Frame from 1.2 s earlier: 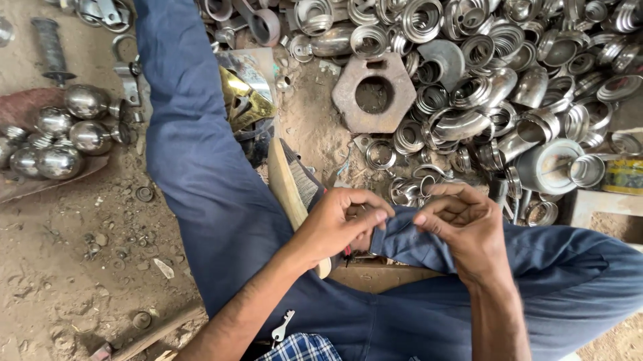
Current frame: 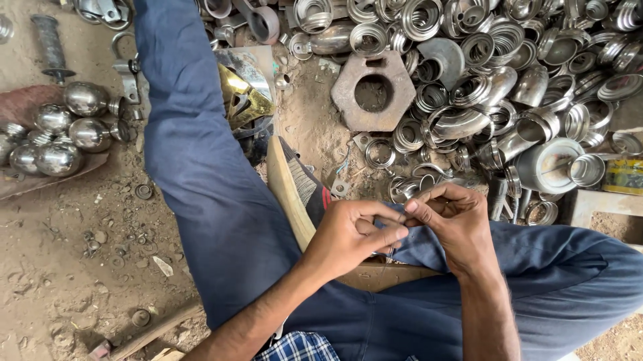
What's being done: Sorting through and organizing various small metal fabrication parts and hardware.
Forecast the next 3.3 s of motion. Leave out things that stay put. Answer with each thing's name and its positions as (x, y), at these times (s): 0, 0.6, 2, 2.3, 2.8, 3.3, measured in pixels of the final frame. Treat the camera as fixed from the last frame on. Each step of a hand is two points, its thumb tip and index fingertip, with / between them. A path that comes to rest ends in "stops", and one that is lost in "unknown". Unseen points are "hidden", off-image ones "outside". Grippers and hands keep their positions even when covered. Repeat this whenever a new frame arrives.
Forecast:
thin metal wire: (400, 225) (380, 252) (402, 226) (400, 237) (403, 217) (432, 269)
left hand: (400, 227)/(403, 220) (393, 227)/(394, 216) (373, 210)/(376, 206) (386, 220)/(386, 215) (385, 214)/(397, 209) (377, 212)/(375, 210)
right hand: (411, 203)/(416, 202) (423, 197)/(413, 186) (420, 202)/(411, 196) (420, 200)/(412, 195) (414, 198)/(408, 192) (436, 210)/(415, 206)

